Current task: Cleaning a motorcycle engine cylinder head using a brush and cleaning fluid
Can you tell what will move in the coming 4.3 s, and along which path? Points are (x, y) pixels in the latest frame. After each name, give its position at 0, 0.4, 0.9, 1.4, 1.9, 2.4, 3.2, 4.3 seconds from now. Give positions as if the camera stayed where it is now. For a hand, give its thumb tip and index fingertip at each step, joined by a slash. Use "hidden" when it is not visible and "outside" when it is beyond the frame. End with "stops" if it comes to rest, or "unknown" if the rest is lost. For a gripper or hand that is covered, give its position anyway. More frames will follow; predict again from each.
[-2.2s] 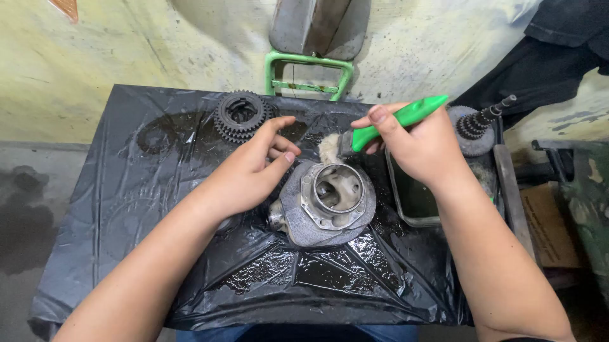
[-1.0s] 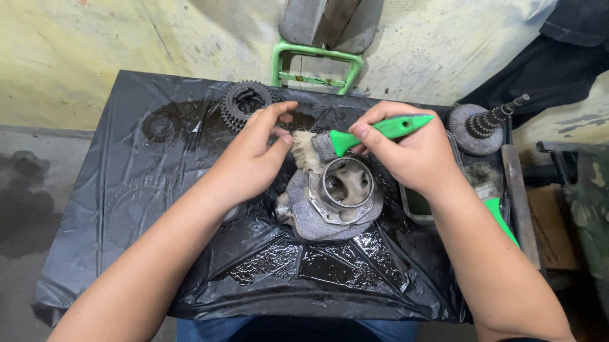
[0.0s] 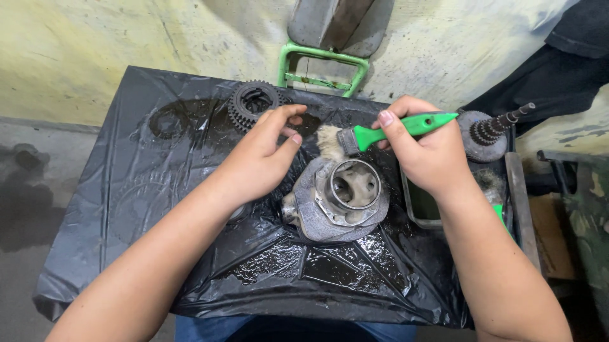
green-handled paintbrush with pale bristles: (383, 132) (388, 132) (396, 131) (394, 133) (379, 134) (355, 149) (370, 223) (380, 228)
left hand: (293, 138)/(303, 109) (294, 140)/(305, 112) (296, 142)/(307, 114) (297, 142)/(308, 116) (297, 142)/(308, 116) (290, 115)/(309, 110) (291, 115)/(310, 114) (300, 126)/(312, 119)
right hand: (383, 113)/(379, 129) (388, 108)/(383, 128) (394, 105)/(391, 128) (388, 116)/(398, 136) (372, 133)/(372, 129) (352, 163)/(345, 143) (365, 229)/(357, 235) (358, 236)/(369, 236)

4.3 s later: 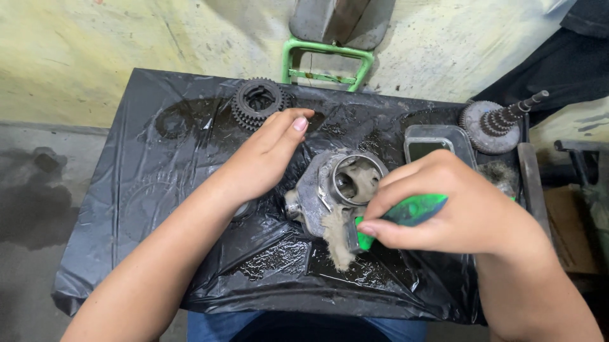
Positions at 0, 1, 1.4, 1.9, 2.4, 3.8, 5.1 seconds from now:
green-handled paintbrush with pale bristles: (381, 224) (390, 216) (436, 191) (440, 160) (446, 168) (436, 159) (441, 169)
left hand: (301, 123)/(314, 115) (307, 128)/(315, 118) (310, 132)/(317, 121) (314, 129)/(321, 120) (315, 129)/(320, 121) (325, 145)/(335, 143) (325, 146)/(334, 146)
right hand: (359, 233)/(370, 232) (367, 213)/(373, 220) (429, 174)/(425, 190) (465, 131)/(444, 152) (469, 135)/(447, 162) (462, 136)/(438, 154) (469, 135)/(444, 164)

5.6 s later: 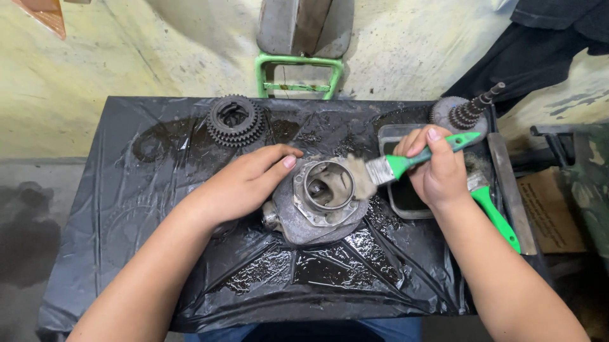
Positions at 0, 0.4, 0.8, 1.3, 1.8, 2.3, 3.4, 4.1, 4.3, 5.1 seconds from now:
right hand: (429, 130)/(411, 156) (432, 130)/(414, 155) (439, 130)/(416, 162) (435, 135)/(412, 164) (431, 132)/(411, 163) (429, 131)/(407, 156) (429, 126)/(410, 151) (429, 125)/(411, 148) (425, 125)/(408, 147) (438, 123)/(417, 141)

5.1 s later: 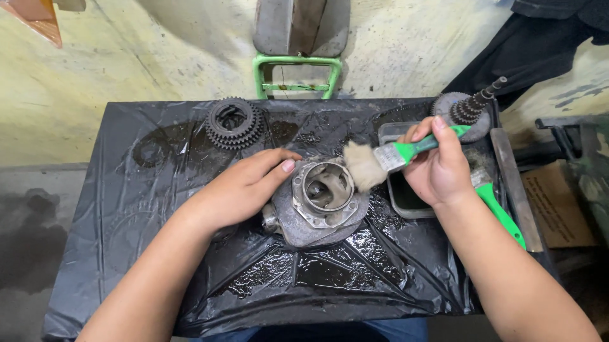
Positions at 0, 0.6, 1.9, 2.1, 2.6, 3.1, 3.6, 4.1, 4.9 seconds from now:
right hand: (437, 120)/(416, 139) (429, 121)/(411, 145) (424, 130)/(406, 154) (430, 129)/(408, 154) (436, 125)/(413, 150) (436, 124)/(415, 148) (438, 123)/(415, 146) (439, 123)/(416, 146) (431, 132)/(407, 156)

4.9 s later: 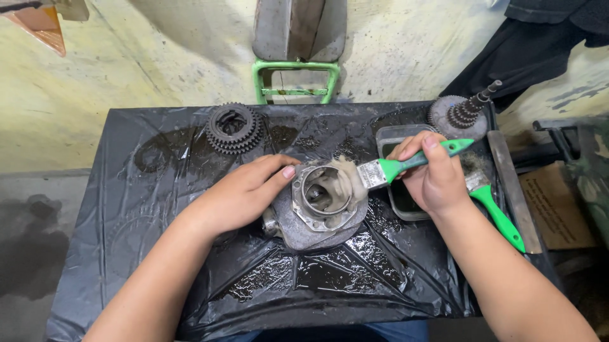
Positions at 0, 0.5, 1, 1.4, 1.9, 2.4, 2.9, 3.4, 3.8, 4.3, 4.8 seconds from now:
green-handled paintbrush with pale bristles: (400, 166) (402, 163) (399, 166) (400, 164) (413, 154) (407, 152) (398, 167) (400, 161) (410, 159) (384, 152) (391, 178)
right hand: (428, 136)/(405, 160) (431, 133)/(408, 156) (427, 138)/(404, 159) (429, 134)/(406, 156) (453, 125)/(426, 145) (443, 133)/(418, 147) (424, 137)/(405, 157) (440, 140)/(412, 154) (439, 129)/(419, 151) (414, 154)/(392, 142) (406, 176)/(398, 178)

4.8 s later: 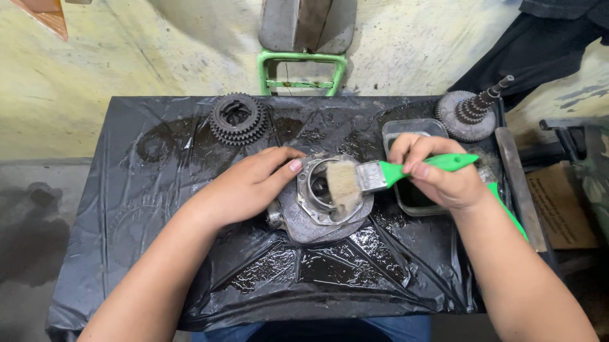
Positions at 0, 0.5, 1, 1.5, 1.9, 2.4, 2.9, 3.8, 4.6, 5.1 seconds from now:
green-handled paintbrush with pale bristles: (399, 172) (423, 152) (409, 179) (412, 165) (419, 150) (394, 164) (416, 152) (395, 161) (422, 144) (428, 148)
right hand: (415, 169)/(406, 172) (449, 138)/(432, 151) (450, 150)/(416, 168) (457, 131)/(421, 156) (460, 117)/(420, 140) (436, 135)/(395, 153) (443, 120)/(413, 137) (418, 159)/(406, 150) (449, 134)/(434, 140) (446, 132)/(435, 143)

